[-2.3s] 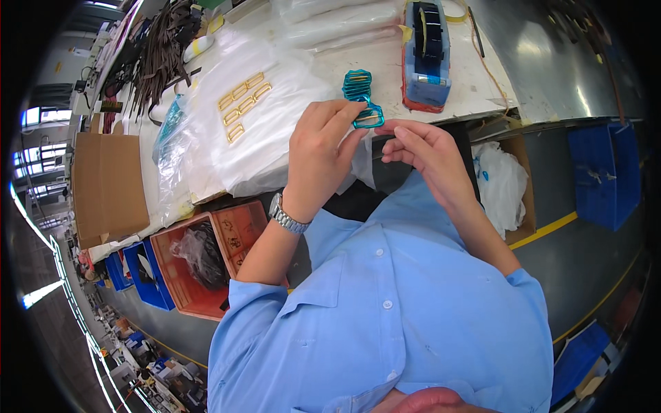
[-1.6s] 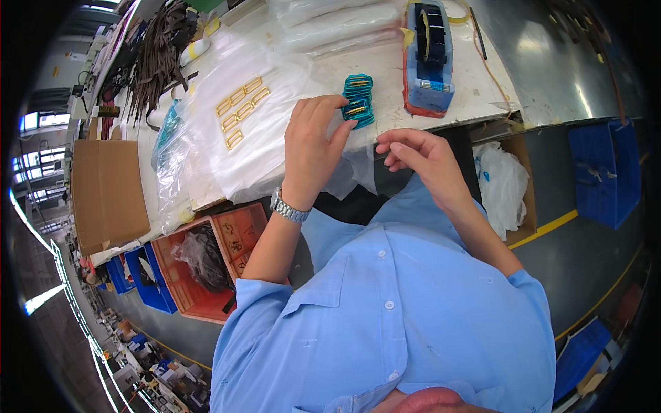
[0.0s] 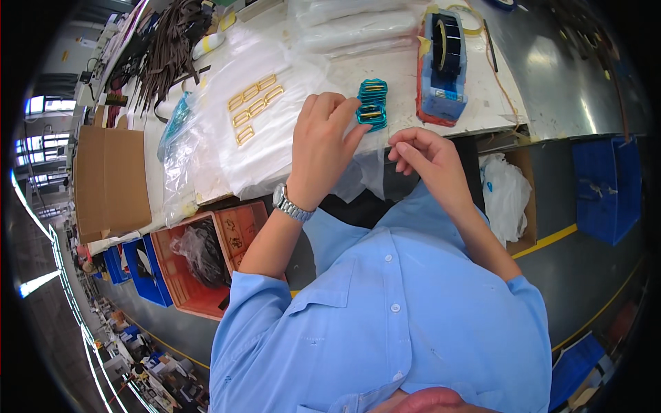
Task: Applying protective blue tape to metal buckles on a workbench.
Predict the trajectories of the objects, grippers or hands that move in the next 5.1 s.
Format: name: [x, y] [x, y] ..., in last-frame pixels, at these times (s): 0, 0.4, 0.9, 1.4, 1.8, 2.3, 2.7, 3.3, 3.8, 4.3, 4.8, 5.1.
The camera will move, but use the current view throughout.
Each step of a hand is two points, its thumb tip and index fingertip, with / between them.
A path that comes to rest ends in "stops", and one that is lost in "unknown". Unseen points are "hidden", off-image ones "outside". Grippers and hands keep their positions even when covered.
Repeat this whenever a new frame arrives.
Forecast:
gold buckle wrapped in blue tape: [370, 115] [383, 138] [388, 155] [395, 167] [390, 168] [391, 165] [393, 172] [390, 166] [390, 176] [389, 159] [371, 113] [368, 112]
left hand: [364, 127]/[358, 105] [368, 148]/[368, 125] [375, 170]/[372, 140] [383, 165]/[389, 155] [381, 161]/[380, 157] [379, 165]/[390, 152] [379, 168]/[387, 159] [373, 166]/[374, 159] [374, 176]/[375, 162] [381, 171]/[386, 144] [364, 125]/[364, 104] [357, 124]/[355, 104]
right hand: [401, 146]/[391, 145] [403, 137]/[389, 129] [408, 160]/[398, 146] [403, 172]/[396, 159] [402, 165]/[393, 160] [405, 164]/[395, 159] [398, 162]/[388, 166] [407, 165]/[388, 155] [399, 159]/[383, 176] [401, 140]/[387, 164] [397, 148]/[376, 156] [404, 165]/[388, 169]

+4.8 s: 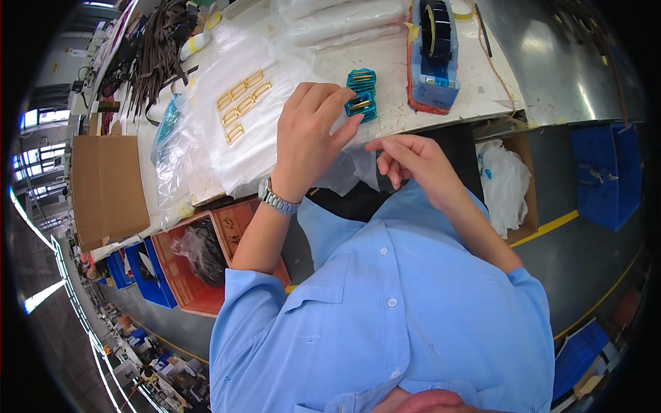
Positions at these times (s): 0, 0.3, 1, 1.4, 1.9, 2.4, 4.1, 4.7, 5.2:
gold metal buckle: [234, 133] [234, 133] [234, 128] [316, 107] [431, 132] [431, 133] [427, 117] [427, 110] [427, 111]
left hand: [352, 117]/[351, 96] [345, 117]/[342, 97] [231, 134]/[230, 132] [303, 104]/[305, 100] [415, 122]/[413, 130] [424, 122]/[419, 129] [414, 111]/[420, 124] [418, 112]/[426, 127] [414, 124]/[415, 116]
right hand: [388, 140]/[368, 149] [396, 157]/[379, 161] [441, 73]/[433, 76] [443, 69]/[436, 71] [428, 143]/[419, 140] [428, 150]/[415, 143] [443, 109]/[420, 105] [440, 108]/[420, 106] [436, 115]/[417, 110]

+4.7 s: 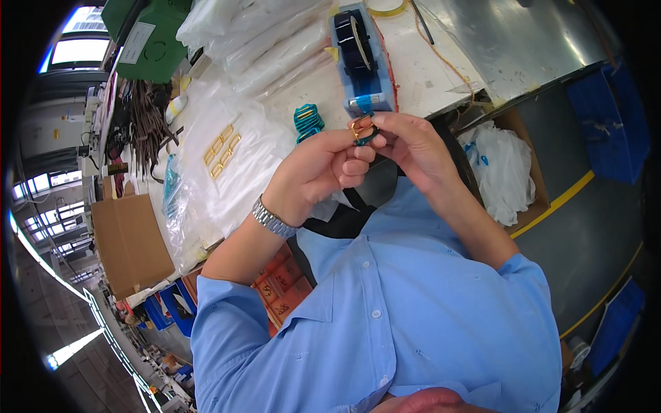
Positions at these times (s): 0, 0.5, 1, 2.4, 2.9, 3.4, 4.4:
left hand: [362, 131]/[374, 144] [356, 147]/[355, 138] [362, 121]/[360, 135] [354, 130]/[358, 123] [352, 112]/[354, 110] [337, 131]/[333, 120] [358, 121]/[357, 138]
right hand: [382, 120]/[364, 124] [380, 129]/[361, 129] [384, 136]/[363, 136] [376, 138]/[362, 137] [374, 119]/[356, 120] [375, 122]/[355, 123] [374, 119]/[359, 125]

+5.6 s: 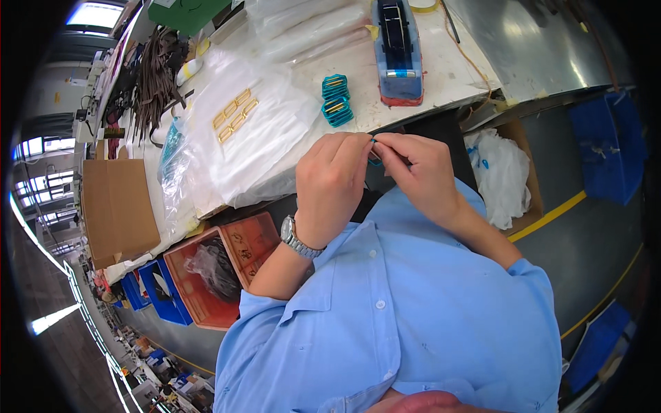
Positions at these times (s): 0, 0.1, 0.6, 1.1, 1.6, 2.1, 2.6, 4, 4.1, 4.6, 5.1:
gold metal buckle: [374, 151] [373, 148] [367, 143] [333, 104] stops
gold metal buckle: [250, 106] [250, 106] [250, 106] [250, 106] [250, 106] [257, 99] [246, 94] [401, 117] [400, 119] [399, 116] [405, 118]
left hand: [365, 145]/[367, 138] [362, 141]/[363, 136] [356, 146]/[355, 119] [334, 115]/[323, 98] [233, 108]/[233, 105] [257, 103]/[254, 100] [248, 98]/[246, 97] [394, 104]/[395, 114] [394, 103]/[395, 114] [396, 100]/[393, 111] [394, 115]/[408, 116]
right hand: [380, 151]/[376, 138] [379, 144]/[373, 135] [381, 136]/[368, 141] [376, 144]/[363, 145] [372, 387]/[307, 401] outside [417, 61]/[413, 69] [408, 133]/[394, 126] [410, 129]/[394, 125] [410, 125]/[393, 127] [418, 128]/[399, 131]

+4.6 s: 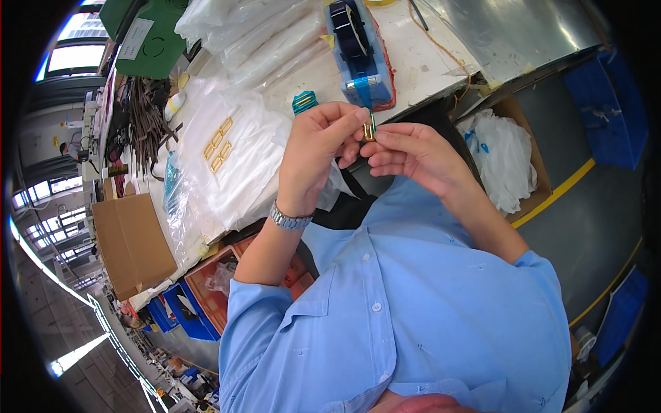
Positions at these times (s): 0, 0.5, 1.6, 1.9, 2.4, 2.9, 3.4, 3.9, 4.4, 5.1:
gold metal buckle: [369, 127] [376, 127] [367, 110] [363, 110] [362, 111] [370, 116] [365, 115] [362, 111] [365, 117] [359, 108]
left hand: [363, 110]/[364, 121] [366, 125]/[383, 122] [361, 113]/[368, 112] [358, 113]/[368, 112] [361, 128]/[359, 115] [364, 111]/[369, 125] [361, 103]/[361, 121] [354, 121]/[349, 112] [357, 123]/[354, 114] [350, 99]/[353, 94]
right hand: [384, 131]/[368, 136] [392, 134]/[374, 141] [385, 100]/[361, 105] [377, 100]/[358, 104] [382, 106]/[361, 104] [385, 128]/[368, 126] [374, 102]/[360, 104] [375, 103]/[360, 107] [379, 110]/[364, 113] [379, 100]/[360, 103]

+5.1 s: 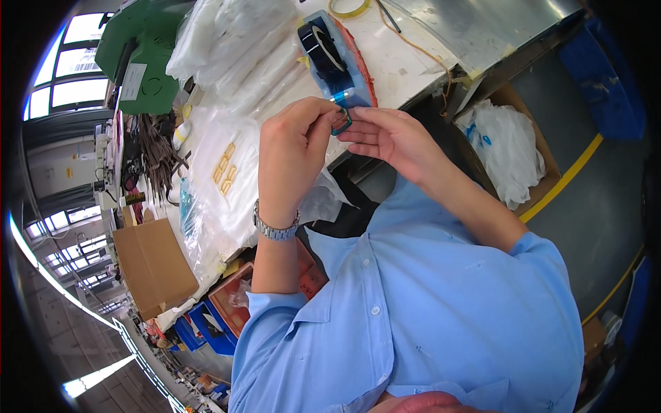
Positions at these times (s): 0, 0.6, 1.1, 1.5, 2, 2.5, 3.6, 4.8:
gold metal buckle: [341, 121] [366, 137] [365, 157] [349, 159] [334, 161] [298, 141] [300, 140] hidden
gold metal buckle: [231, 172] [231, 172] [231, 172] [231, 172] [231, 172] [231, 172] [224, 159] [355, 140]
left hand: [330, 114]/[333, 108] [356, 125]/[354, 126] [359, 152]/[359, 140] [343, 156]/[339, 150] [336, 175]/[323, 155] [301, 153]/[290, 133] [223, 163]/[223, 161] [349, 135]/[353, 143]
right hand: [361, 109]/[344, 115] [375, 118]/[362, 123] [370, 143]/[363, 141] [357, 152]/[351, 150] [347, 153]/[341, 153] [349, 168]/[339, 166] [346, 84]/[350, 88] [367, 154]/[351, 146]

